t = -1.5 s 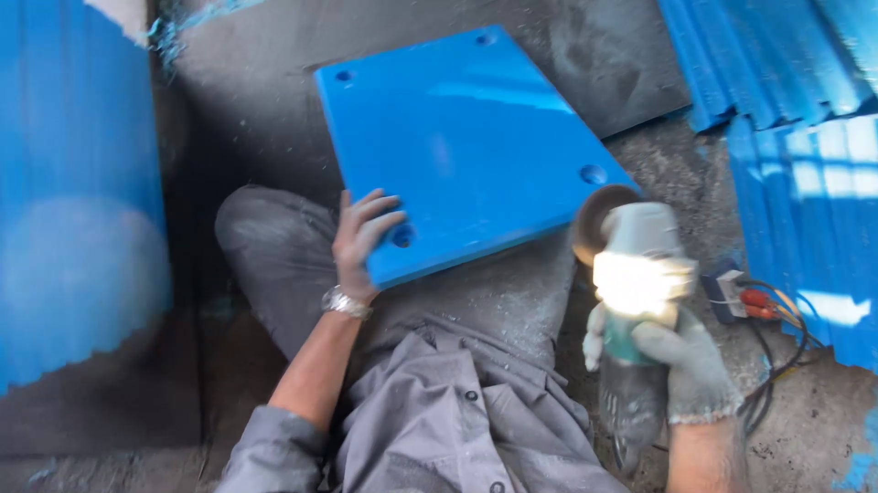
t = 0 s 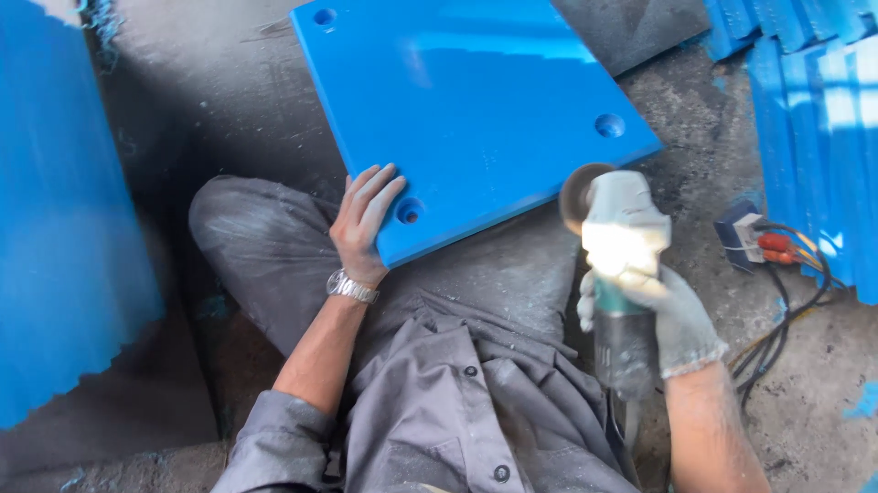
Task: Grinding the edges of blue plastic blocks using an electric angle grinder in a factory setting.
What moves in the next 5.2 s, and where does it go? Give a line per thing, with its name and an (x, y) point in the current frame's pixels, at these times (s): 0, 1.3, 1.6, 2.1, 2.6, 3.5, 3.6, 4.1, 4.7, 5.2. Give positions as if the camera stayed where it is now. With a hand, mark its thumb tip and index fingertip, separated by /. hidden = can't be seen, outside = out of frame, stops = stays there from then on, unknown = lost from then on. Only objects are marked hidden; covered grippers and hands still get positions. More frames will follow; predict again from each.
blue plastic block with corner holes: (466, 110) outside outside outside (394, 20) (424, 48) stops
electric angle grinder: (621, 274) (685, 210) (658, 223) (686, 219) (642, 206) (705, 141) (710, 126) (712, 90) (702, 93) (686, 95)
left hand: (418, 215)/(402, 178) outside outside outside (240, 85)/(172, 47) (282, 109)/(248, 71) (281, 108)/(246, 70) (294, 129)/(254, 88) stops
right hand: (624, 284)/(593, 257) (705, 210)/(660, 186) (675, 225)/(638, 203) (696, 224)/(661, 196) (645, 223)/(617, 186) (715, 140)/(681, 119) (717, 124)/(684, 100) (712, 79)/(688, 67) (699, 87)/(679, 72) (665, 101)/(652, 82)

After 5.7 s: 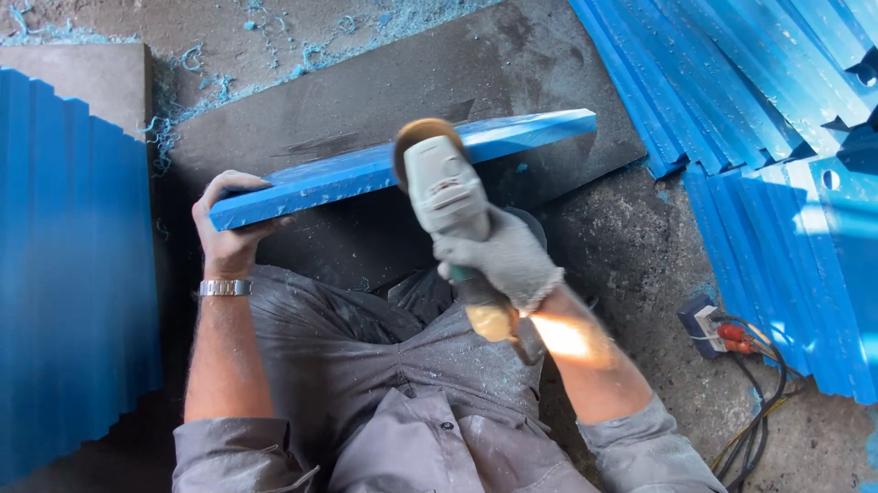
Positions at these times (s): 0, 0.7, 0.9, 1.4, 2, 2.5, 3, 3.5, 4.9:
blue plastic block with corner holes: (384, 167) (404, 157) (385, 159) (406, 159) (401, 159) (396, 158) (392, 181) (403, 185) (439, 185)
electric angle grinder: (460, 226) (361, 254) (450, 230) (320, 272) (286, 292) (337, 273) (440, 315) (365, 375) (613, 283)
left hand: (294, 223)/(265, 188) (294, 218)/(261, 189) (289, 218)/(255, 190) (297, 211)/(265, 194) (286, 215)/(254, 191) (303, 215)/(266, 192) (309, 239)/(277, 217) (345, 264)/(309, 238) (352, 263)/(323, 240)
right hand: (440, 250)/(445, 224) (342, 284)/(350, 259) (425, 248)/(427, 224) (302, 304)/(314, 282) (271, 327)/(278, 294) (320, 308)/(334, 281) (405, 339)/(407, 300) (346, 399)/(353, 369) (609, 279)/(596, 261)

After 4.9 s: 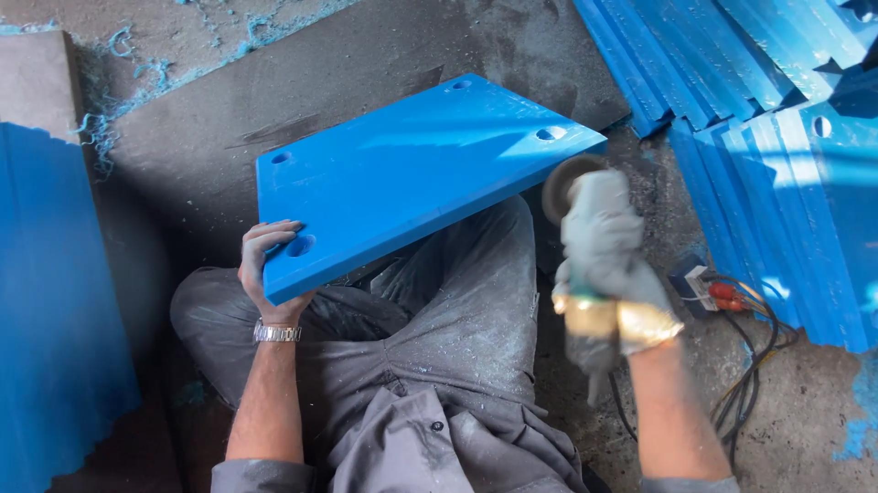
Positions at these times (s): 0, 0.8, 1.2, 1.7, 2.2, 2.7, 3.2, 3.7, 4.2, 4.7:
blue plastic block with corner holes: (412, 171) (410, 168) (409, 164) (419, 167) (419, 167) (429, 168) (439, 70) (440, 54) (435, 89) (426, 92)
electric angle grinder: (593, 267) (381, 380) (376, 369) (491, 319) (520, 302) (683, 232) (655, 264) (647, 244) (639, 252) (657, 251)
left hand: (323, 259)/(290, 236) (352, 260)/(316, 232) (352, 259)/(317, 234) (348, 259)/(320, 236) (343, 253)/(322, 232) (337, 245)/(316, 226) (308, 121)/(260, 95) (552, 15)/outside (588, 30)/(593, 12) unknown
right hand: (589, 264)/(575, 244) (365, 398)/(368, 376) (359, 386)/(365, 365) (483, 310)/(468, 297) (518, 282)/(496, 282) (698, 205)/(662, 207) (664, 251)/(638, 246) (656, 236)/(628, 227) (649, 243)/(618, 236) (667, 247)/(635, 232)

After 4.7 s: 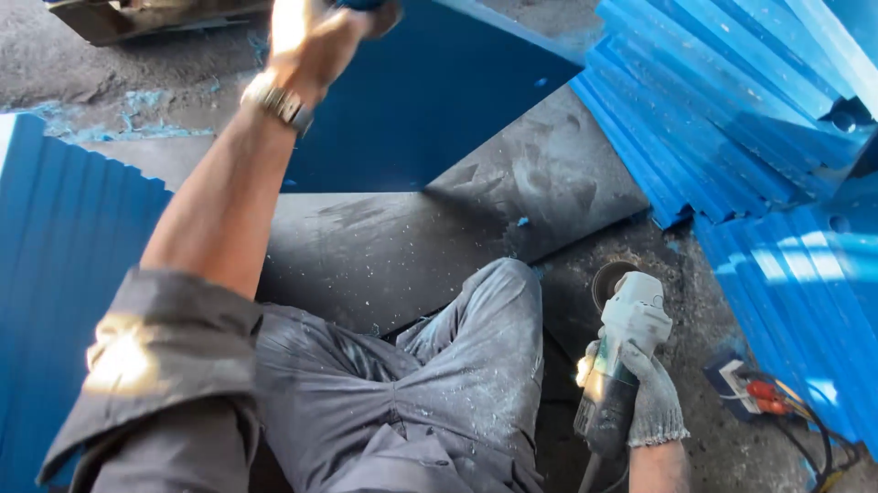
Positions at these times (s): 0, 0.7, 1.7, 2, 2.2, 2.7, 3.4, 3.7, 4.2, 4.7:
blue plastic block with corner holes: (392, 198) (355, 202) (356, 225) (350, 229) (355, 227) (355, 227) (352, 223) (352, 219) (348, 224) (334, 225)
electric angle grinder: (620, 356) (547, 316) (491, 277) (489, 283) (515, 275) (515, 287) (413, 303) (326, 326) (305, 342) (372, 322)
right hand: (625, 352)/(602, 335) (546, 327)/(533, 292) (472, 294)/(474, 270) (469, 299)/(469, 275) (497, 284)/(494, 259) (497, 296)/(499, 280) (392, 330)/(403, 307) (309, 356)/(320, 327) (285, 371)/(302, 338) (336, 354)/(348, 321)

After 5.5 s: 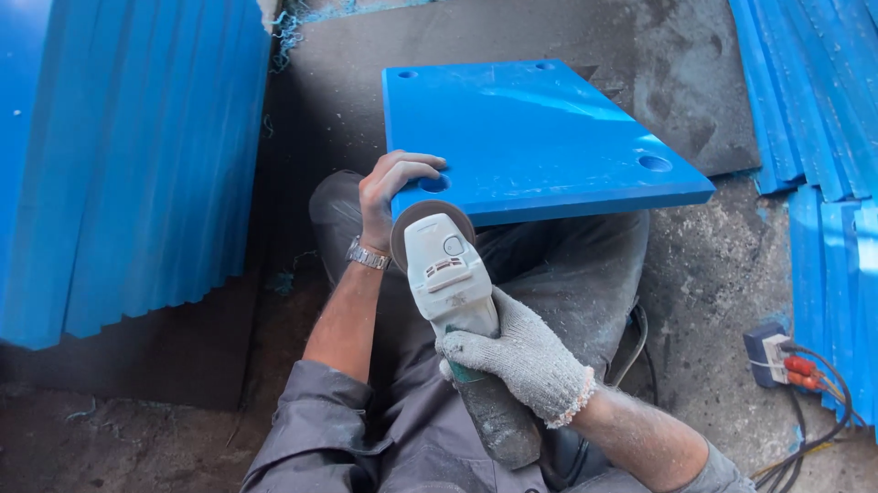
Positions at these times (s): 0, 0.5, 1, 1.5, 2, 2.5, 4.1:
blue plastic block with corner holes: (528, 137) (534, 141) (537, 166) (529, 161) (533, 163) (548, 163) (509, 77)
electric angle grinder: (466, 329) (667, 316) (670, 334) (511, 361) (562, 347) (713, 311) (735, 318)
left hand: (454, 209)/(435, 176) (457, 211)/(442, 181) (469, 227)/(462, 212) (485, 255)/(464, 203) (482, 246)/(471, 204) (481, 235)/(482, 205) (394, 135)/(380, 113)
right hand: (446, 341)/(444, 311) (667, 317)/(631, 295) (684, 340)/(640, 329) (509, 392)/(499, 367) (559, 368)/(543, 355) (713, 301)/(677, 293) (684, 333)/(734, 323)

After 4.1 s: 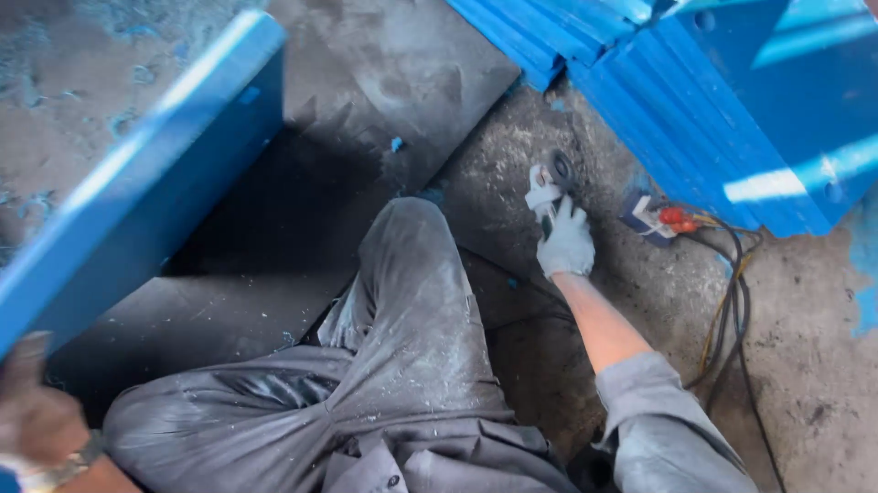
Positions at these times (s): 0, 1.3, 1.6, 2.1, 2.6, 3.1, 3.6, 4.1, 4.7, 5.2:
blue plastic block with corner holes: (144, 199) (65, 145) (185, 244) (269, 267) (287, 271) (81, 314) outside outside outside outside
electric angle grinder: (551, 203) (539, 184) (522, 194) stops
left hand: (67, 353)/(6, 365) outside (184, 340)/(59, 371) (196, 365)/(238, 324) (233, 327)/(255, 332) outside outside outside outside outside
right hand: (543, 235)/(570, 195) (507, 214)/(527, 192) (414, 131)/(393, 152) (430, 158)/(412, 174) (446, 207)/(437, 206) (375, 188)/(368, 195) (240, 379)/(234, 364) outside outside outside

